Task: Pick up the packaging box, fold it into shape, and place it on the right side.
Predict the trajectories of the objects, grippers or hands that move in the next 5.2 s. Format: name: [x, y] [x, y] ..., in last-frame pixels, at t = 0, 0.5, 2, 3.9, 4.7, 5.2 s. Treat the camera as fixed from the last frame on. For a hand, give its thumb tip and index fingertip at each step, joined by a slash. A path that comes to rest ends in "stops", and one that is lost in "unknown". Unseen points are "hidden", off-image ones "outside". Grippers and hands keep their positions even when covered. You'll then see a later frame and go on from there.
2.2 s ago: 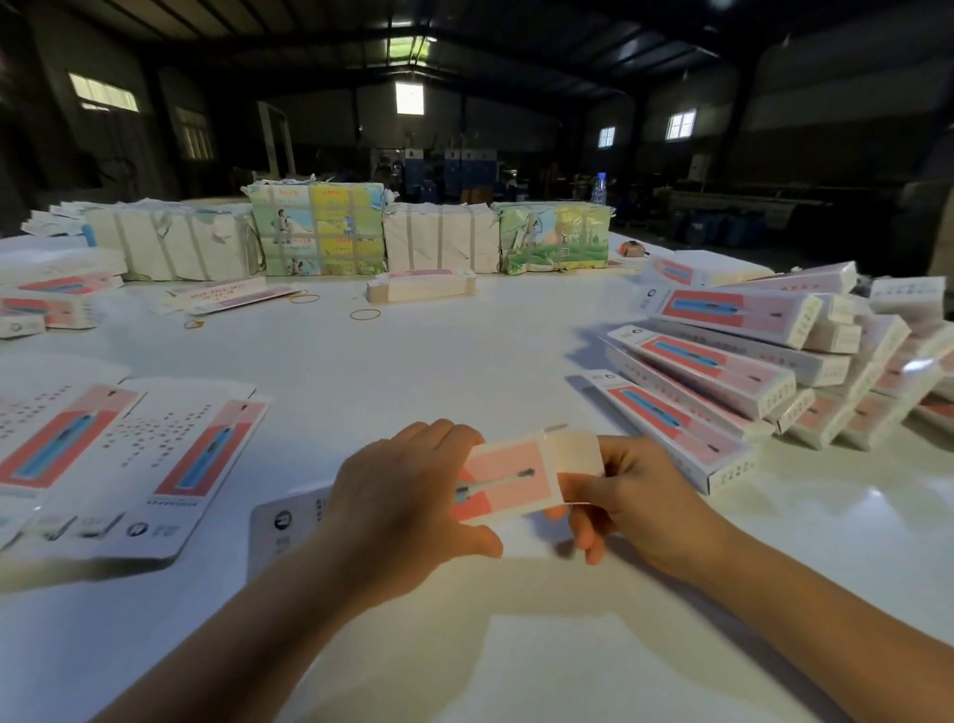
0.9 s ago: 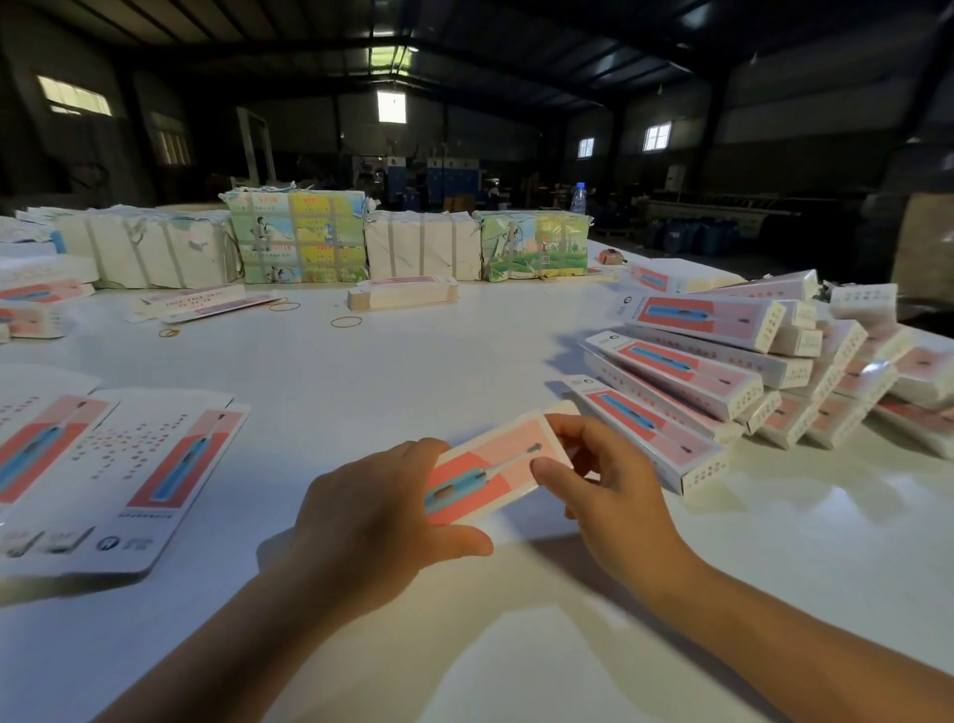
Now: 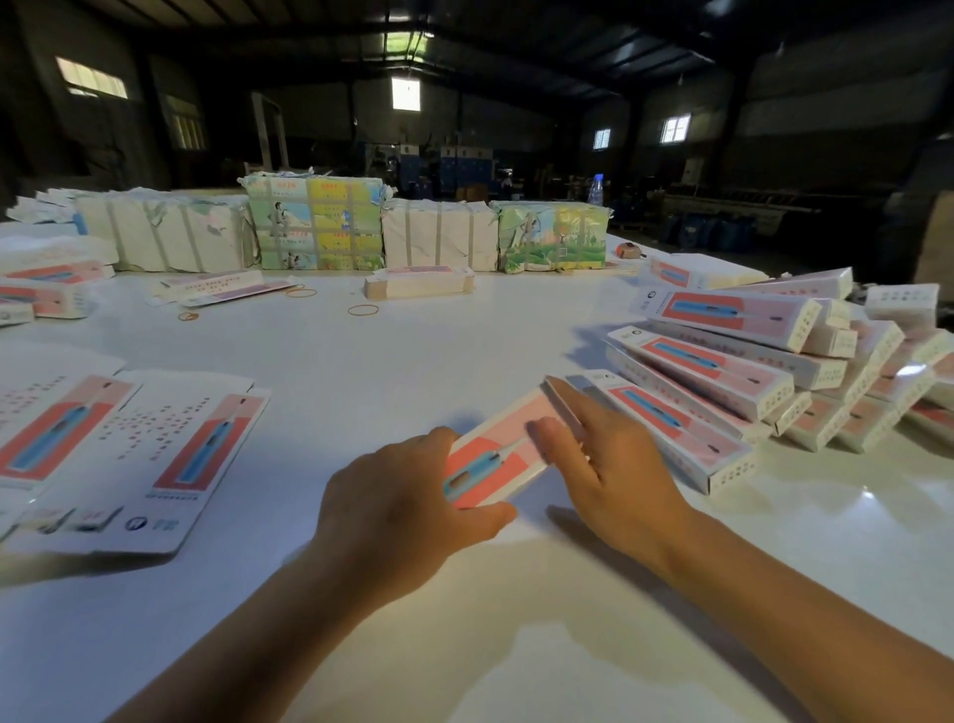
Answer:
pink and white toothbrush box: [465, 474] [465, 471] [719, 210] hidden [759, 285] [759, 285]
pink and white toothbrush box: hidden hidden hidden outside [447, 483] [434, 489]
left hand: [515, 512]/[470, 450] [512, 498]/[477, 420] [520, 499]/[502, 485] outside [441, 474]/[425, 429] [478, 560]/[452, 455]
right hand: [538, 414]/[522, 416] [580, 398]/[546, 392] [751, 236]/[779, 217] [517, 481]/[485, 489] [551, 451]/[532, 452] [545, 461]/[533, 441]

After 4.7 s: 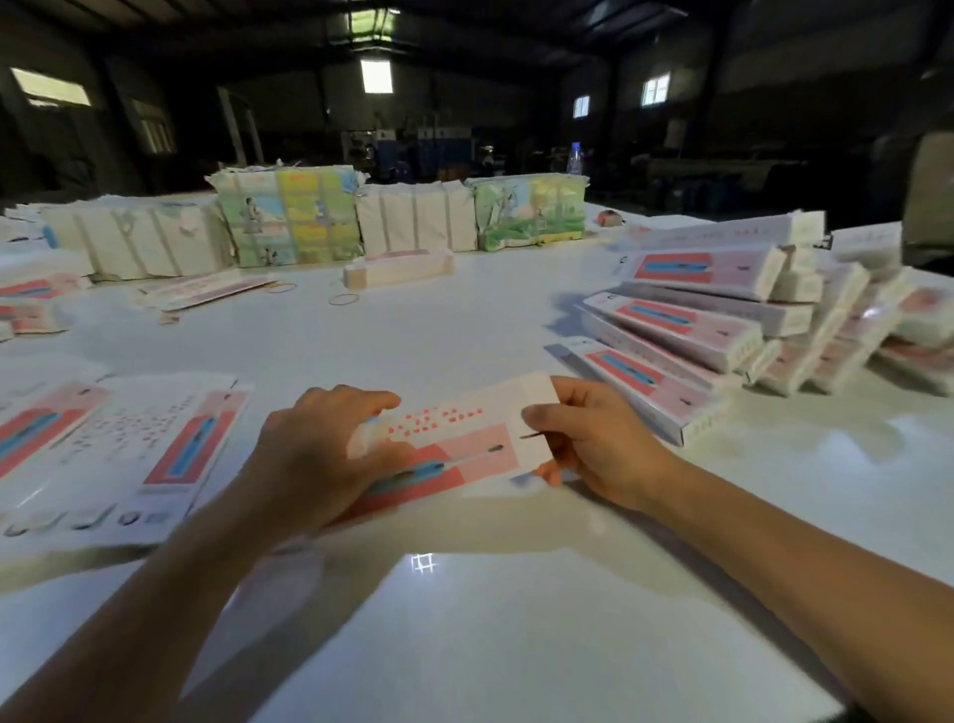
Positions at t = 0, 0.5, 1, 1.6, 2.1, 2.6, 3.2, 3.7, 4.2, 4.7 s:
pink and white toothbrush box: [425, 455] [410, 462] [408, 459] [407, 438] [412, 449] [427, 447] [421, 456] [424, 463] [427, 467] [416, 466]
left hand: [415, 446]/[401, 406] [458, 524]/[427, 428] [473, 483]/[441, 422] [480, 449]/[428, 398] [495, 453]/[442, 401] [501, 451]/[443, 407] [500, 450]/[446, 400] [512, 458]/[460, 388] [516, 463]/[448, 420] [511, 467]/[453, 401]
right hand: [524, 416]/[505, 419] [519, 426]/[505, 408] [525, 430]/[512, 418] [509, 409]/[487, 393] [505, 408]/[495, 388] [511, 399]/[540, 347] [522, 391]/[485, 413] [545, 398]/[506, 418] [517, 400]/[494, 382] [491, 416]/[487, 365]

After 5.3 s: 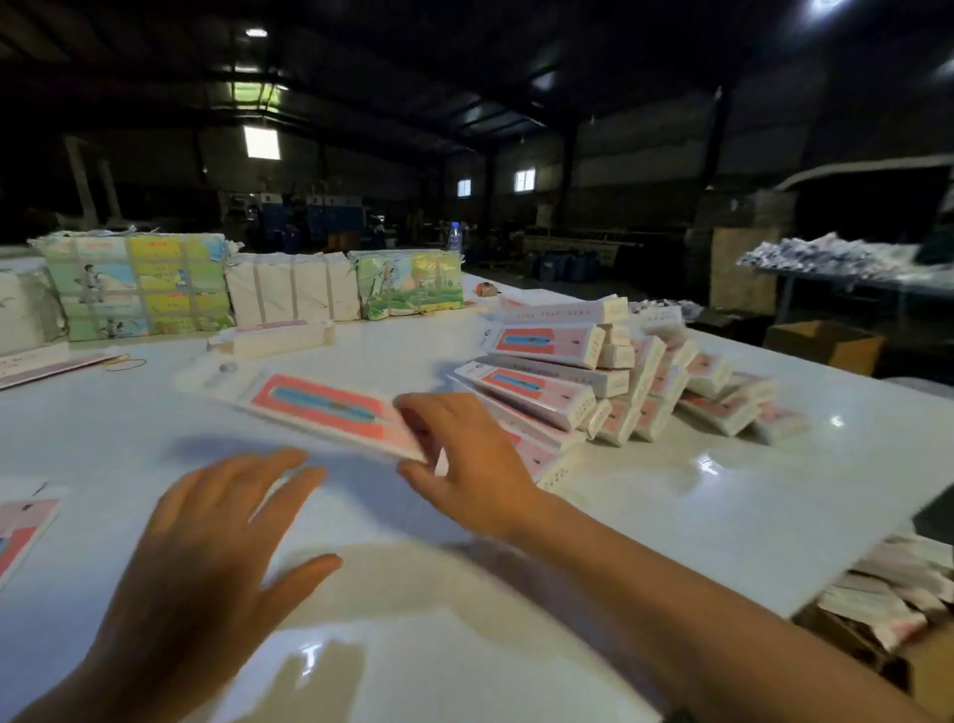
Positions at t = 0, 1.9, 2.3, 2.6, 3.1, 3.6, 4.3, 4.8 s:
pink and white toothbrush box: [320, 405] hidden hidden [578, 294] stops
pink and white toothbrush box: hidden outside outside [226, 532] [286, 563] [263, 561] [245, 550] [257, 573]
left hand: [339, 542]/[318, 473] outside outside [143, 516]/[191, 494] [363, 623]/[327, 486] [340, 620]/[305, 498] [341, 550]/[285, 482] [365, 569]/[307, 492]

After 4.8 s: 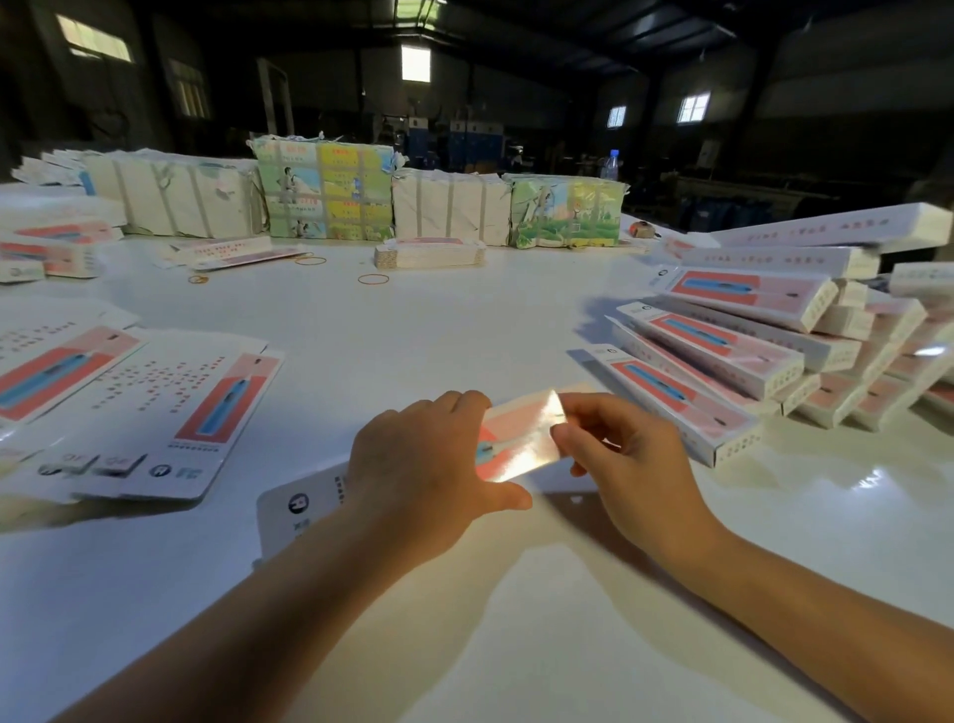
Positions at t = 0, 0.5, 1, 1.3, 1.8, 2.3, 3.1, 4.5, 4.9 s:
pink and white toothbrush box: [440, 462] [450, 448] [423, 444] [424, 434] [428, 430] [420, 424] [659, 324] hidden [642, 343]
left hand: [538, 486]/[485, 399] [538, 465]/[481, 406] [525, 453]/[465, 396] [515, 445]/[476, 367] [523, 446]/[481, 358] [513, 425]/[462, 356] [513, 482]/[491, 460] unknown
right hand: [556, 422]/[546, 401] [554, 406]/[604, 322] [515, 392]/[513, 368] [540, 387]/[508, 394] [564, 393]/[527, 388] [529, 389]/[544, 337] [667, 337]/[671, 298] unknown

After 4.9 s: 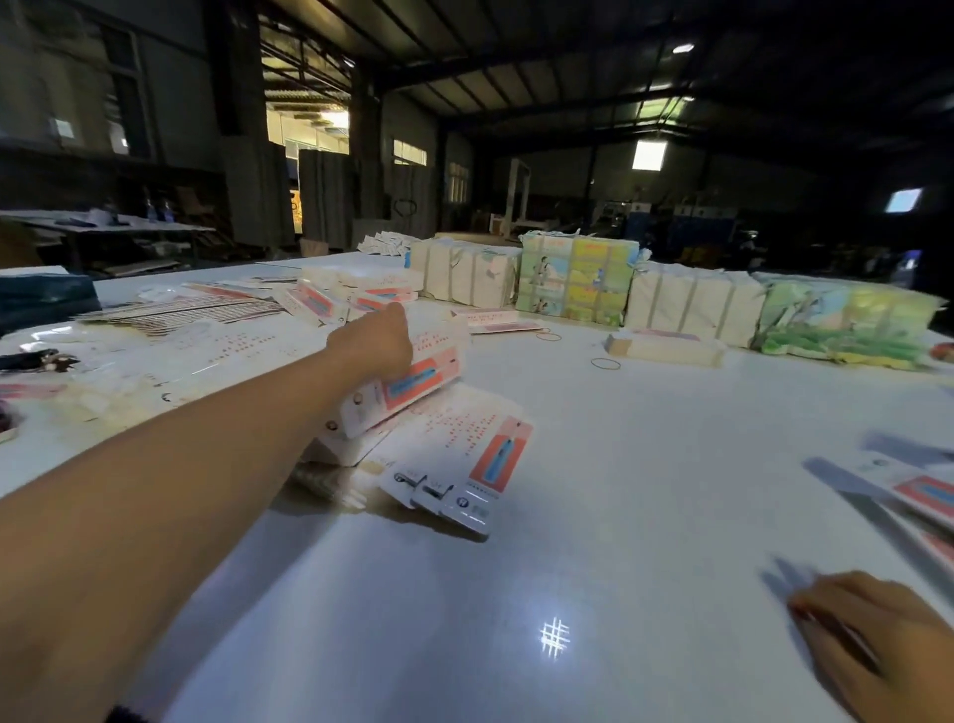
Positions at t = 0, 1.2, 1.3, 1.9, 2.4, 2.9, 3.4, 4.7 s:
pink and white toothbrush box: hidden [727, 557] [725, 555] [713, 560] [716, 564] [725, 565] [717, 518] [733, 563]

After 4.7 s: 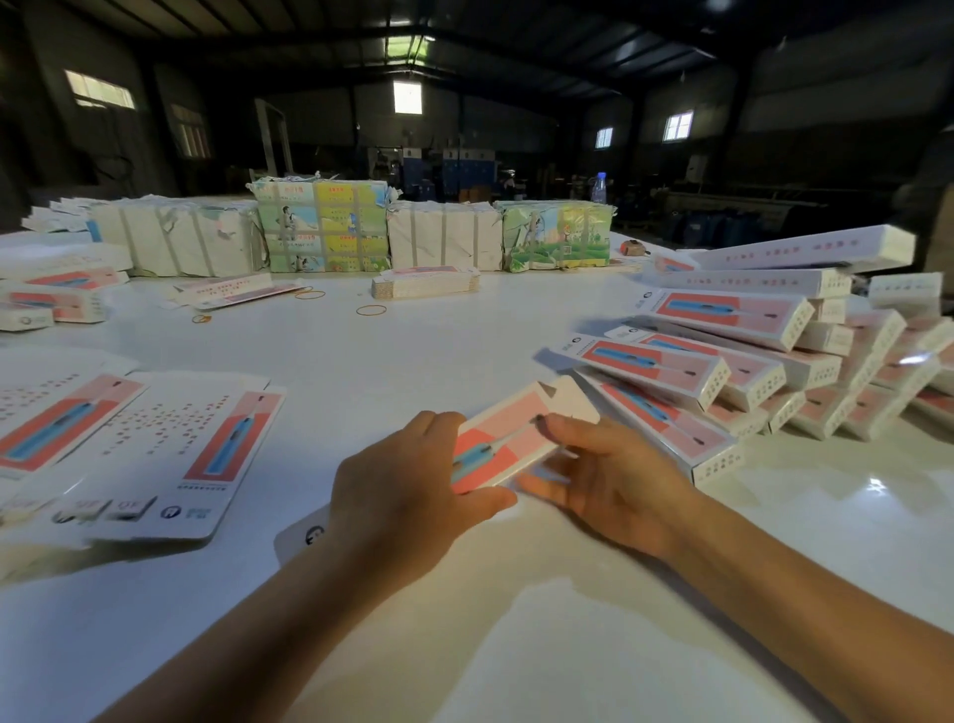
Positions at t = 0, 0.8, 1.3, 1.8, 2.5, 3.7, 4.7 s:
pink and white toothbrush box: [447, 465] [435, 463] [444, 464] [433, 469] [621, 300] hidden [681, 335]
pink and white toothbrush box: hidden hidden hidden hidden hidden [125, 442] [347, 386]
left hand: [517, 479]/[467, 418] [504, 473]/[466, 392] [490, 516]/[455, 436] [478, 520]/[445, 439] [465, 476]/[454, 416] [199, 357]/[152, 358] [304, 341]/[341, 337]
right hand: [533, 424]/[531, 389] [553, 415]/[521, 405] [568, 412]/[535, 407] [525, 443]/[519, 413] [643, 332]/[634, 305] [505, 469]/[513, 499] [513, 488]/[524, 504]

